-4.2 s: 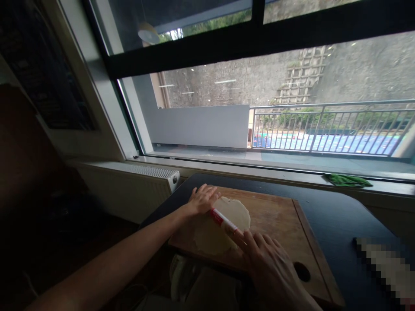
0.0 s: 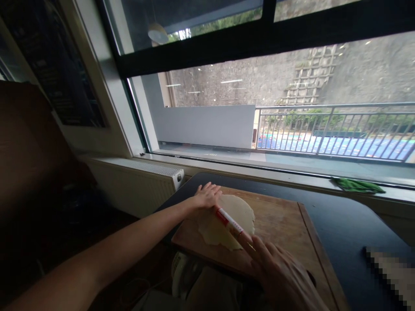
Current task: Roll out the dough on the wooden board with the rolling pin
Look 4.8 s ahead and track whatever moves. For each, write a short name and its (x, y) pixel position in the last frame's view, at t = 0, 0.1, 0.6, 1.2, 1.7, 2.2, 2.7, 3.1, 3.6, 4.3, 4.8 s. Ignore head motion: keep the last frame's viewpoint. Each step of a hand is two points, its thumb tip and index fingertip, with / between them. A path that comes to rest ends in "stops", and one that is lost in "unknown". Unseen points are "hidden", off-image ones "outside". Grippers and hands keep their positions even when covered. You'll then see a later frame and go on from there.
wooden rolling pin with red and white label: (233, 226) (237, 225) (236, 227) (247, 223) (238, 224) (235, 227) (250, 223) (233, 231) (244, 215) (242, 215) (232, 224)
left hand: (222, 192)/(221, 187) (228, 189)/(227, 186) (222, 191)/(221, 187) (242, 180)/(238, 178) (228, 185)/(224, 183) (226, 191)/(226, 188) (247, 179)/(244, 174) (218, 195)/(219, 187) (240, 181)/(239, 175) (246, 188)/(241, 181) (232, 204)/(230, 193)
right hand: (259, 260)/(244, 234) (264, 257)/(250, 231) (266, 264)/(248, 233) (272, 252)/(264, 239) (263, 254)/(249, 231) (260, 262)/(244, 232) (274, 251)/(267, 238) (255, 259)/(239, 234) (268, 238)/(262, 230) (255, 230)/(253, 229) (247, 246)/(242, 232)

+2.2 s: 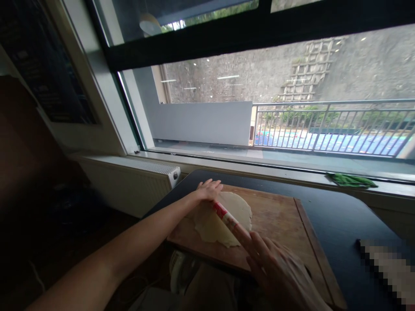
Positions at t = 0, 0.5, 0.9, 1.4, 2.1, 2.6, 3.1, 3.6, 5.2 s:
wooden rolling pin with red and white label: (231, 223) (247, 219) (229, 228) (241, 211) (238, 211) (228, 221) (241, 211) (240, 214) (269, 208)
left hand: (222, 187)/(222, 185) (243, 175)/(241, 170) (214, 191)/(215, 184) (236, 177)/(236, 171) (242, 185)/(237, 178) (228, 200)/(227, 189) (244, 184)/(241, 177) (240, 185)/(234, 181) (238, 192)/(235, 192)
right hand: (256, 257)/(241, 228) (270, 246)/(264, 234) (251, 255)/(235, 230) (264, 234)/(258, 226) (251, 226)/(249, 225) (243, 242)/(238, 228) (258, 229)/(256, 218) (256, 232)/(255, 217) (283, 231)/(284, 220)

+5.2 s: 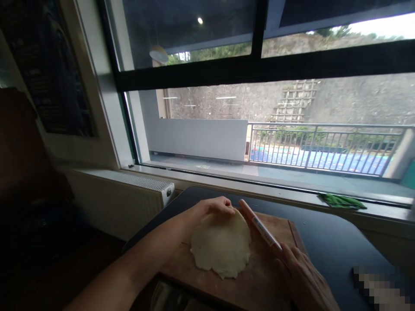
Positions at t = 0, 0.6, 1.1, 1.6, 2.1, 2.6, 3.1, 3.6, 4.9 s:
wooden rolling pin with red and white label: (265, 232) (232, 246) (226, 254) (235, 240) (228, 244) (226, 243) (235, 239) (226, 246) (222, 257)
left hand: (234, 214)/(231, 213) (221, 206)/(222, 202) (212, 220)/(212, 212) (231, 199)/(226, 196) (220, 211)/(217, 204) (216, 214)/(215, 208) (231, 198)/(226, 196) (217, 210)/(214, 203) (208, 220)/(209, 211)
right hand: (279, 259)/(280, 246) (255, 270)/(255, 253) (253, 283)/(247, 266) (260, 266)/(248, 249) (252, 275)/(243, 257) (252, 277)/(242, 254) (262, 264)/(252, 251) (253, 280)/(244, 259) (247, 292)/(237, 269)

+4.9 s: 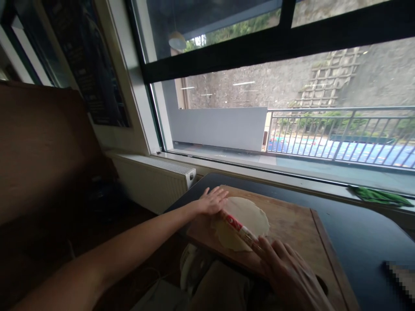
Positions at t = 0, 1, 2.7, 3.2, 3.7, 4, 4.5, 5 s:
wooden rolling pin with red and white label: (241, 231) (237, 235) (255, 219) (244, 226) (250, 221) (241, 224) (256, 220) (251, 219)
left hand: (228, 200)/(228, 193) (219, 203)/(220, 197) (259, 187)/(257, 184) (241, 194)/(237, 189) (248, 190)/(245, 187) (240, 193)/(236, 189) (256, 184)/(251, 183) (246, 193)/(247, 195)
right hand: (265, 260)/(256, 240) (273, 265)/(254, 244) (270, 241)/(264, 231) (265, 254)/(253, 233) (266, 243)/(259, 231) (257, 245)/(250, 231) (269, 244)/(263, 228) (264, 241)/(256, 228)

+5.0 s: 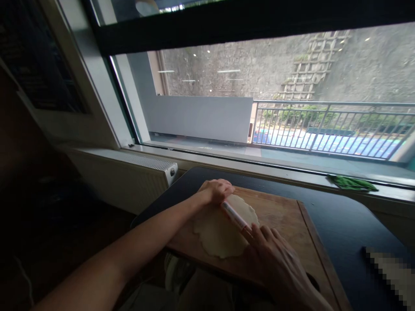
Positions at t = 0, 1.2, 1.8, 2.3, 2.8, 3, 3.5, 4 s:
wooden rolling pin with red and white label: (239, 220) (256, 211) (194, 218) (191, 224) (192, 224) (181, 214) stops
left hand: (232, 191)/(234, 193) (212, 191)/(214, 189) (181, 226)/(187, 217) unknown
right hand: (254, 245)/(245, 231) (286, 239)/(277, 228) (209, 187)/(209, 191) (202, 195)/(199, 188) (205, 193)/(202, 189) (198, 184)/(199, 180) (194, 182)/(195, 179) (192, 186)/(194, 183)

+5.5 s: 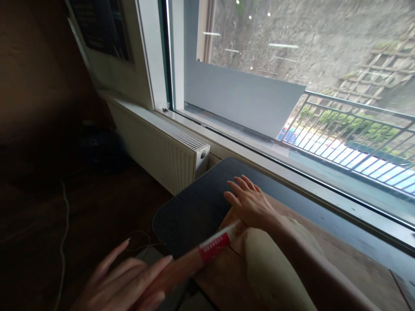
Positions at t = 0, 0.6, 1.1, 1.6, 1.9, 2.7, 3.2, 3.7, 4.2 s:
wooden rolling pin with red and white label: (204, 252) (201, 249) (201, 237) (227, 230) (235, 241) (232, 216) (234, 217) (235, 220) (255, 240)
right hand: (227, 193)/(228, 182) (226, 196)/(227, 187) (229, 195)/(229, 188) (265, 203)/(262, 196) (274, 234)/(269, 212) (262, 183)/(257, 183) (269, 191)/(260, 192) (272, 199)/(264, 197) (291, 245)/(280, 225)

